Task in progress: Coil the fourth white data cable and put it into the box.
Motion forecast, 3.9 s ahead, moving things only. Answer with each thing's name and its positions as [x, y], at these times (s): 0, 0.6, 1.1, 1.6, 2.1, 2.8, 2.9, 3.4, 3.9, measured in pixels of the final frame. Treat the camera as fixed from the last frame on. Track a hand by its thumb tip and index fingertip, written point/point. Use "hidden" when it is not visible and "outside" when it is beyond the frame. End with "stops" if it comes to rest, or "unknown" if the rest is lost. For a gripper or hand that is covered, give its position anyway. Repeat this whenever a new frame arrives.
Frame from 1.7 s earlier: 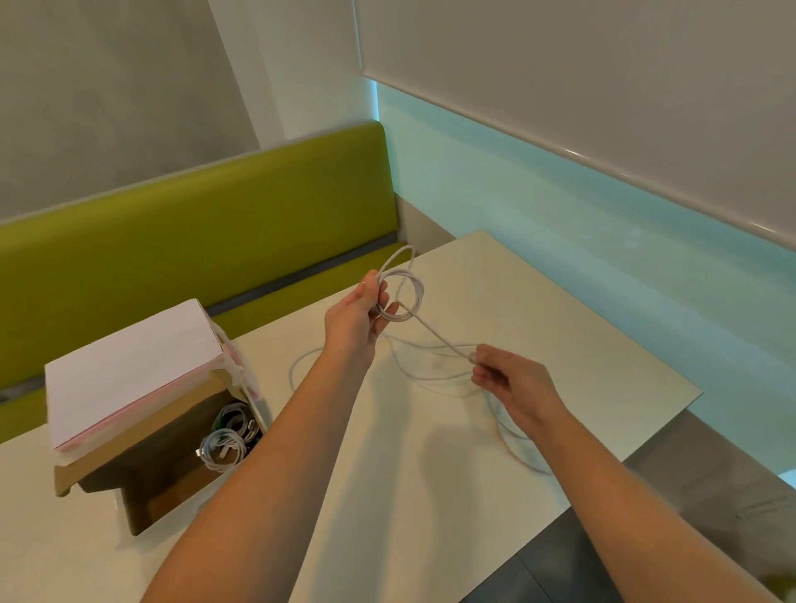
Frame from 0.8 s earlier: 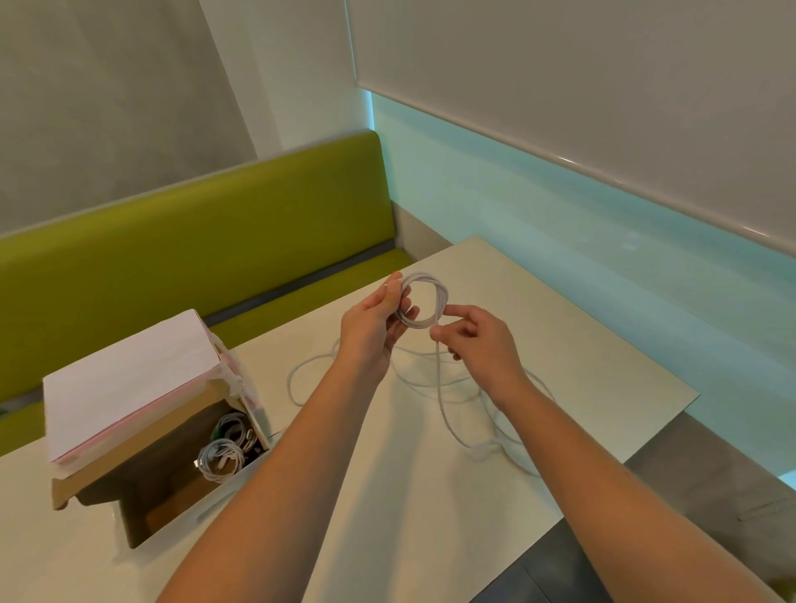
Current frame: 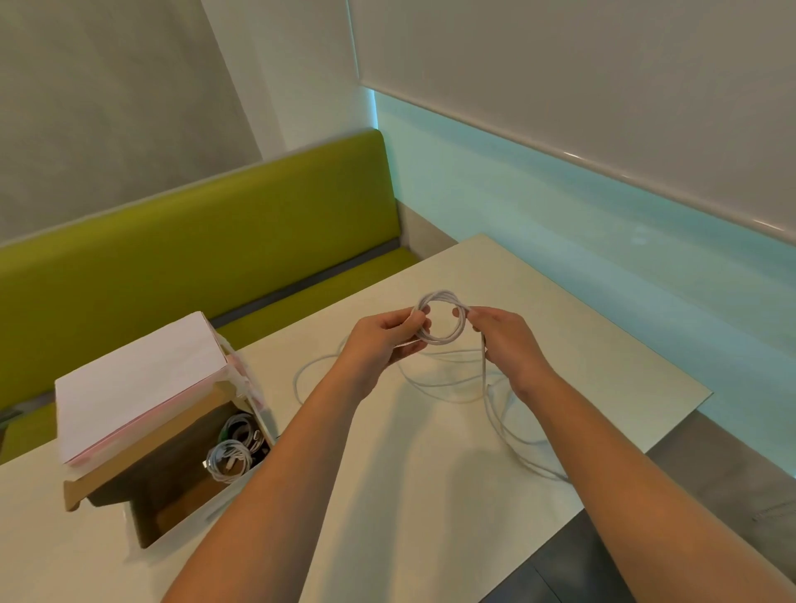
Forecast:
white data cable: [440, 317] [412, 290] [423, 300] [440, 311] [432, 301] [408, 280] [406, 274] [434, 288] [429, 284]
left hand: [421, 313]/[430, 313] [387, 296]/[401, 291] [396, 308]/[408, 304] [416, 315]/[426, 310] [410, 303]/[415, 297] [383, 276]/[383, 267] [384, 277]/[384, 270] [412, 290]/[412, 280] [411, 295]/[418, 290]
right hand: [469, 307]/[458, 308] [453, 429]/[447, 427] [470, 344]/[459, 336] [459, 311]/[430, 321] [424, 365]/[427, 356] [457, 459]/[470, 443] [462, 435]/[469, 422] [440, 316]/[439, 327] [455, 307]/[439, 315]

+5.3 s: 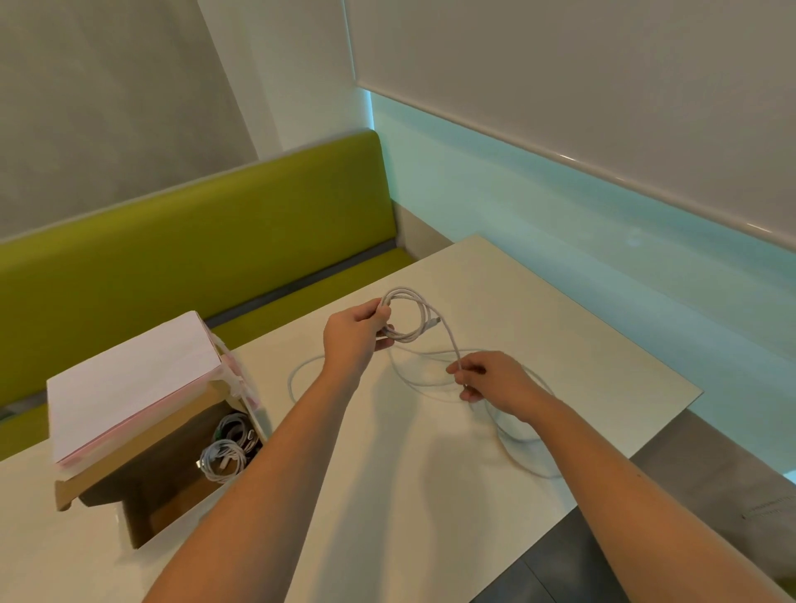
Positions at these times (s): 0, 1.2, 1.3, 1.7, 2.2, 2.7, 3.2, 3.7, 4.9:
white data cable: [409, 315] [443, 315] [441, 320] [436, 325] [434, 325] [419, 354] [411, 346] [401, 334] [438, 339]
left hand: [385, 309]/[385, 302] [424, 328]/[425, 320] [425, 338]/[430, 329] [414, 315]/[421, 320] [411, 318]/[429, 328] [419, 331]/[428, 343] [400, 331]/[419, 327] [383, 315]/[393, 309] [418, 328]/[425, 328]
right hand: [464, 375]/[453, 375] [434, 332]/[439, 321] [436, 340]/[436, 326] [435, 354]/[435, 336] [450, 349]/[456, 337] [443, 370]/[444, 353] [444, 360]/[445, 348] [467, 364]/[465, 357] [462, 335]/[456, 338]

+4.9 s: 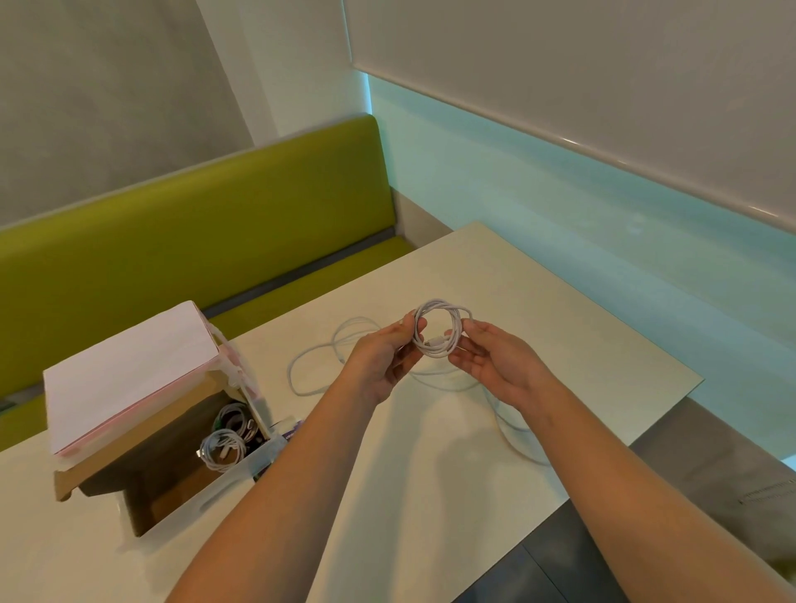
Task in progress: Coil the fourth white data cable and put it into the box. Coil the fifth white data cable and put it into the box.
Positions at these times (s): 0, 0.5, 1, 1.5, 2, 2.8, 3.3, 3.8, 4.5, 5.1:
white data cable: [438, 328] [440, 321] [445, 321] [431, 335] [416, 321] [367, 343] [255, 423] [191, 449] [214, 451] [212, 444]
left hand: [418, 317]/[425, 317] [417, 312]/[426, 316] [419, 318]/[433, 314] [418, 312]/[428, 321] [397, 299]/[408, 310] [354, 353]/[357, 340] [251, 435]/[241, 424] [187, 464]/[176, 458] [205, 442]/[193, 447] [245, 409]/[246, 406]
right hand: [462, 324]/[456, 327] [460, 317]/[453, 317] [448, 327]/[441, 324] [443, 340]/[449, 315] [446, 336]/[439, 345] [385, 363]/[386, 351] [270, 427]/[279, 415] [201, 454]/[212, 436] [213, 433]/[222, 422] [295, 402]/[296, 406]

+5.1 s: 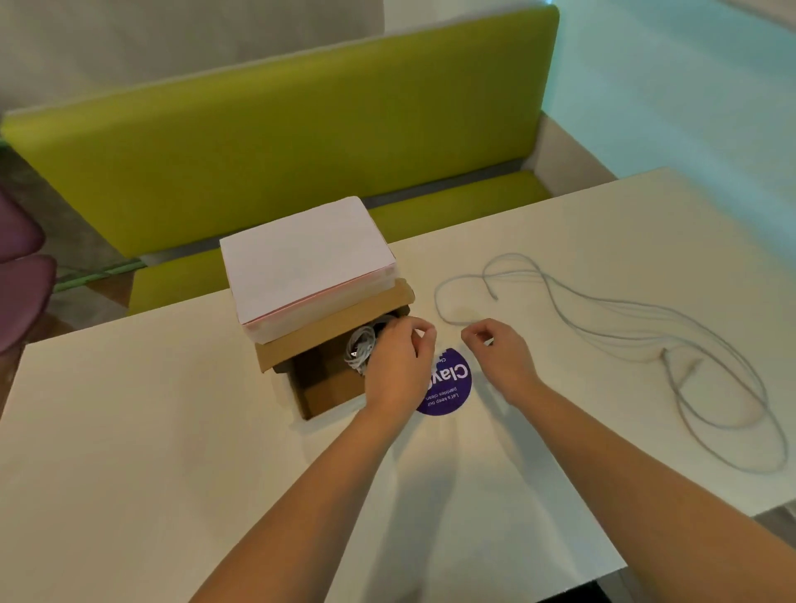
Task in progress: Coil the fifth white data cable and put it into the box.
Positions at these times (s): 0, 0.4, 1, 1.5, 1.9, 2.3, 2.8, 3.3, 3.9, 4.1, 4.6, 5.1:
white data cable: [607, 302] [607, 302] [587, 327] [489, 273] [523, 221] [565, 207] [607, 197] [584, 281] [608, 273] [609, 253] [581, 244] [528, 262]
left hand: [431, 327]/[425, 323] [481, 322]/[467, 312] [448, 327]/[426, 323] [472, 267]/[487, 276] [554, 206]/[574, 212] [496, 143]/[517, 136] [560, 127]/[554, 120] [653, 145]/[656, 134] [662, 272]/[680, 290] [679, 273]/[714, 300] [693, 217]/[761, 233] [618, 190]/[633, 170]
right hand: [466, 331]/[464, 334] [517, 305]/[511, 308] [543, 283]/[535, 285] [549, 256]/[538, 256] [561, 212]/[557, 212] [632, 185]/[629, 192] [723, 175]/[723, 180] [716, 300]/[703, 306] outside/[792, 321] outside/[787, 296] [757, 214]/[698, 260] [614, 308]/[604, 289]

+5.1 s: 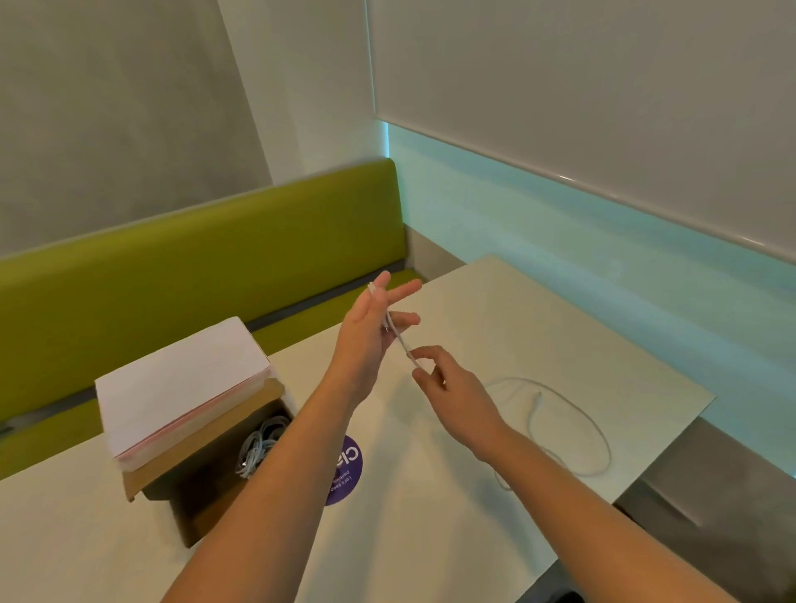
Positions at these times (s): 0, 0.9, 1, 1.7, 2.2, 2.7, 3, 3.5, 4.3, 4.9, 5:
white data cable: [403, 343] [426, 341] [429, 340] [407, 343] [426, 356] [430, 366] [428, 360] [429, 359] [445, 359] [436, 353] [439, 352]
left hand: [382, 286]/[395, 271] [414, 337]/[442, 353] [417, 338]/[443, 350] [389, 294]/[414, 288] [428, 344]/[442, 354] [431, 336]/[424, 365] [413, 323]/[406, 355] [410, 327]/[417, 359] [439, 354]/[435, 329] [432, 338]/[429, 329] [433, 344]/[438, 341]
right hand: [416, 364]/[411, 353] [452, 314]/[455, 317] [450, 316]/[453, 320] [439, 358]/[441, 375] [442, 355]/[454, 392] [455, 341]/[454, 356] [440, 353]/[436, 375] [447, 343]/[439, 367] [459, 336]/[455, 363] stops

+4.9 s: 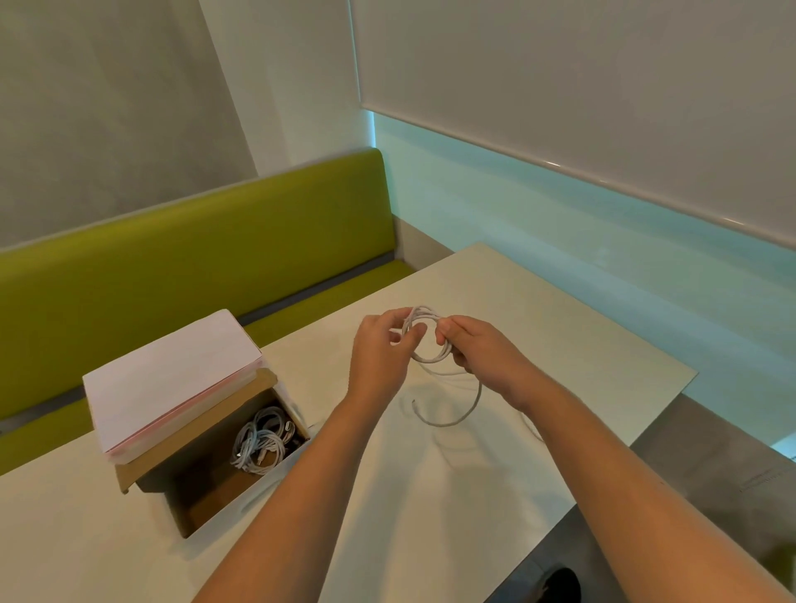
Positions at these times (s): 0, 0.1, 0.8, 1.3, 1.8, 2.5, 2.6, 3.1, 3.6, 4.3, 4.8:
white data cable: [427, 336] [430, 335] [426, 321] [415, 304] [417, 317] [435, 334] [436, 331] [406, 296] [402, 291] [426, 317] [423, 349]
left hand: [422, 321]/[420, 313] [424, 327]/[429, 325] [406, 320]/[409, 324] [389, 302]/[399, 306] [390, 316]/[402, 323] [414, 330]/[417, 335] [414, 328]/[416, 333] [385, 295]/[386, 298] [378, 280]/[378, 278] [407, 316]/[403, 323] [425, 339]/[418, 313]
right hand: [442, 317]/[439, 344] [446, 317]/[441, 343] [453, 319]/[442, 329] [435, 408]/[452, 373] [463, 372]/[454, 370] [449, 331]/[428, 333] [429, 347]/[426, 334] [433, 424]/[424, 410] [464, 454]/[461, 441] [443, 316]/[427, 322] [442, 330]/[436, 348]

